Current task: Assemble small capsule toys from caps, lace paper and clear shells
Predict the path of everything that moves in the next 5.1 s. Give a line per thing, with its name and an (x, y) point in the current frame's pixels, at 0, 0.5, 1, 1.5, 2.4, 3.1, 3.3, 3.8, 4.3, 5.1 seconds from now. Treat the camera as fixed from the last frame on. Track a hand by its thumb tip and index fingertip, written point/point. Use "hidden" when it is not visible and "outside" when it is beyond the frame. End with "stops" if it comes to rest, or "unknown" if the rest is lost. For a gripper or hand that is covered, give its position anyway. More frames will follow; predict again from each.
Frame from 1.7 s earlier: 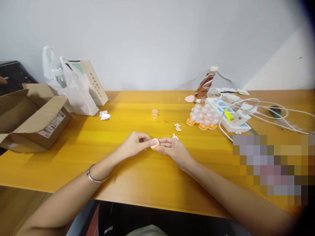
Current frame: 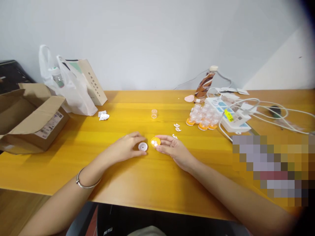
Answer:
orange plastic cap base: (156, 142) (156, 143) (155, 146) (155, 146) (157, 144) (155, 146) (155, 146) (154, 147) (154, 148) (157, 142)
left hand: (147, 150)/(148, 143) (154, 146)/(154, 143) (153, 149)/(150, 149) (152, 149)/(149, 150) (153, 149)/(155, 146) (151, 145)/(152, 147) (152, 147)/(153, 148) (152, 144)/(153, 146) (153, 145)/(154, 147) (146, 150)/(149, 145)

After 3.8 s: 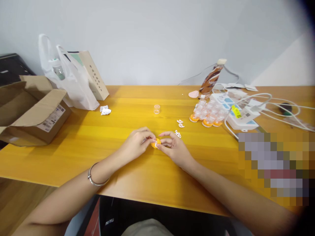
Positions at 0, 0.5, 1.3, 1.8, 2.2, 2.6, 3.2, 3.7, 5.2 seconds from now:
white round cap: hidden (146, 141) (145, 141) (153, 135) (155, 139) (155, 140) (153, 142) (153, 143) (155, 144)
white lace paper piece: (178, 134) (178, 134) (178, 134) (178, 134) (178, 134) (178, 134) (178, 134) (178, 134) (154, 130)
white lace paper piece: (181, 125) (181, 125) (181, 125) (181, 125) (181, 125) (181, 125) (181, 125) (180, 126) (173, 125)
left hand: (154, 139)/(156, 141) (156, 140)/(156, 143) (148, 145)/(151, 141) (153, 140)/(156, 132) (159, 144)/(158, 140) (158, 142)/(154, 142) (156, 146)/(156, 143) (155, 147)/(158, 142) (152, 130)/(157, 131)
right hand: (156, 145)/(161, 137) (157, 144)/(161, 136) (160, 141)/(160, 134) (159, 143)/(159, 135) (158, 145)/(157, 137) (157, 148)/(156, 138) (157, 148)/(161, 137) (178, 126)/(182, 128) (174, 126)/(174, 127)

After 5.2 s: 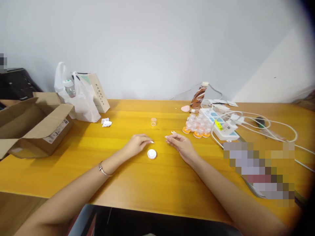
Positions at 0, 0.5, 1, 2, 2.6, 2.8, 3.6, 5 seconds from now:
white lace paper piece: (152, 142) (154, 142) (156, 143) (158, 146) (160, 144) (160, 145) (158, 145) (159, 142)
white lace paper piece: (167, 137) (162, 141) (160, 142) (159, 145) (161, 144) (161, 145) (159, 145) (159, 143)
left hand: (150, 141)/(154, 142) (153, 144)/(154, 140) (152, 147)/(156, 144) (153, 150)/(158, 147) (152, 150)/(160, 146) (154, 151)/(161, 149) (157, 148)/(157, 146) (155, 148)/(156, 147)
right hand: (168, 138)/(169, 138) (165, 141)/(165, 140) (164, 142)/(164, 142) (163, 144)/(164, 143) (162, 144)/(161, 143) (162, 144)/(161, 145) (161, 149)/(159, 146) (160, 146)/(158, 138)

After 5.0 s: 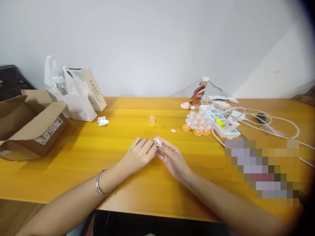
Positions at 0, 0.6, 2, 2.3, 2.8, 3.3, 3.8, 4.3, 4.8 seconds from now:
white lace paper piece: (157, 142) (159, 146) (154, 148) (154, 148) (155, 148) (159, 143) (177, 129) (161, 137) (157, 141)
white lace paper piece: (158, 142) (160, 146) (155, 148) (155, 148) (155, 148) (159, 143) (177, 129) (161, 137) (157, 141)
white lace paper piece: (173, 130) (173, 130) (173, 130) (173, 130) (173, 130) (173, 130) (160, 132) (146, 135) (147, 136)
left hand: (154, 147)/(155, 146) (153, 146)/(159, 142) (153, 149)/(157, 146) (154, 151)/(159, 147) (156, 148)/(156, 144) (155, 146)/(161, 142) (175, 134)/(177, 134) (145, 134)/(148, 131) (149, 137)/(151, 133)
right hand: (159, 146)/(157, 137) (156, 148)/(156, 143) (158, 150)/(163, 142) (157, 149)/(162, 142) (158, 149)/(163, 145) (163, 144)/(163, 138) (180, 132)/(181, 127) (165, 140)/(163, 134) (162, 143)/(160, 139)

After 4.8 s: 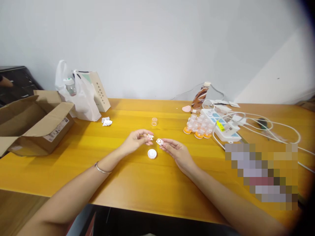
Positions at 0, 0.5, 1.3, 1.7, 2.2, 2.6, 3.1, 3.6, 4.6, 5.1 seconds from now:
orange plastic cap base: (152, 157) (152, 157) (152, 157) (152, 157) (152, 157) (153, 156) (153, 156) (158, 148) (161, 152) (158, 156)
white round cap: (152, 153) (152, 153) (152, 153) (152, 153) (152, 154) (153, 154) (153, 154) (158, 145) (160, 150) (158, 154)
white lace paper piece: (159, 142) (158, 144) (159, 143) (157, 143) (152, 149) (153, 150) (152, 151) (158, 142) (158, 147) (155, 150)
white lace paper piece: (159, 142) (158, 144) (159, 143) (157, 143) (152, 149) (153, 150) (152, 151) (158, 142) (158, 147) (155, 150)
white lace paper piece: (150, 137) (156, 144) (158, 143) (156, 143) (152, 149) (153, 150) (152, 151) (158, 142) (158, 147) (156, 150)
clear plastic shell: (155, 121) (155, 121) (155, 121) (155, 121) (155, 121) (155, 121) (155, 121) (156, 121) (155, 145) (155, 149)
left hand: (152, 138)/(153, 134) (156, 146)/(161, 142) (159, 147)/(160, 137) (157, 144)/(158, 142) (153, 150)/(157, 151) (153, 151)/(157, 152) (154, 154)/(156, 151) (158, 123)/(160, 117) (155, 147)/(159, 139) (153, 148)/(158, 144)
right hand: (164, 144)/(162, 140) (162, 148)/(161, 143) (162, 146)/(162, 143) (161, 145)/(161, 144) (152, 161)/(154, 149) (152, 158)/(153, 151) (153, 158)/(153, 150) (157, 150)/(160, 142) (159, 155)/(156, 148) (156, 158)/(153, 154)

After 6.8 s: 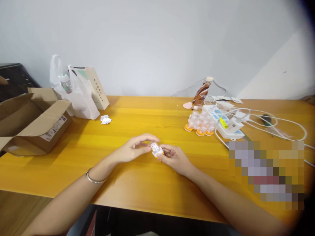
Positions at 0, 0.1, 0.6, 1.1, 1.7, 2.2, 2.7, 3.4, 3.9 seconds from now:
orange plastic cap base: (158, 155) (159, 153) (160, 153) (161, 148) (160, 151) (164, 150) (159, 145) (155, 142) (160, 148)
white round cap: (158, 152) (158, 151) (158, 151) (159, 144) (159, 147) (162, 146) (158, 141) (154, 139) (158, 144)
white lace paper piece: (155, 147) (156, 146) (155, 147) (155, 139) (155, 142) (158, 141) (154, 136) (153, 133) (154, 139)
white lace paper piece: (155, 147) (156, 146) (155, 147) (155, 139) (155, 142) (158, 141) (154, 136) (153, 133) (154, 139)
white lace paper piece: (155, 147) (156, 146) (155, 147) (155, 139) (155, 142) (158, 141) (154, 136) (153, 133) (154, 139)
clear plastic shell: (155, 147) (155, 146) (155, 147) (155, 140) (154, 142) (158, 142) (154, 136) (152, 134) (153, 139)
left hand: (152, 148)/(158, 140) (153, 148)/(157, 137) (155, 146)/(156, 144) (158, 150)/(158, 142) (160, 150)/(159, 148) (165, 150)/(163, 152) (159, 144)/(158, 143) (156, 142)/(159, 142) (159, 149)/(160, 146)
right hand: (156, 155)/(153, 152) (156, 155)/(153, 151) (157, 155)/(153, 152) (161, 148)/(156, 146) (163, 144)/(156, 151) unknown

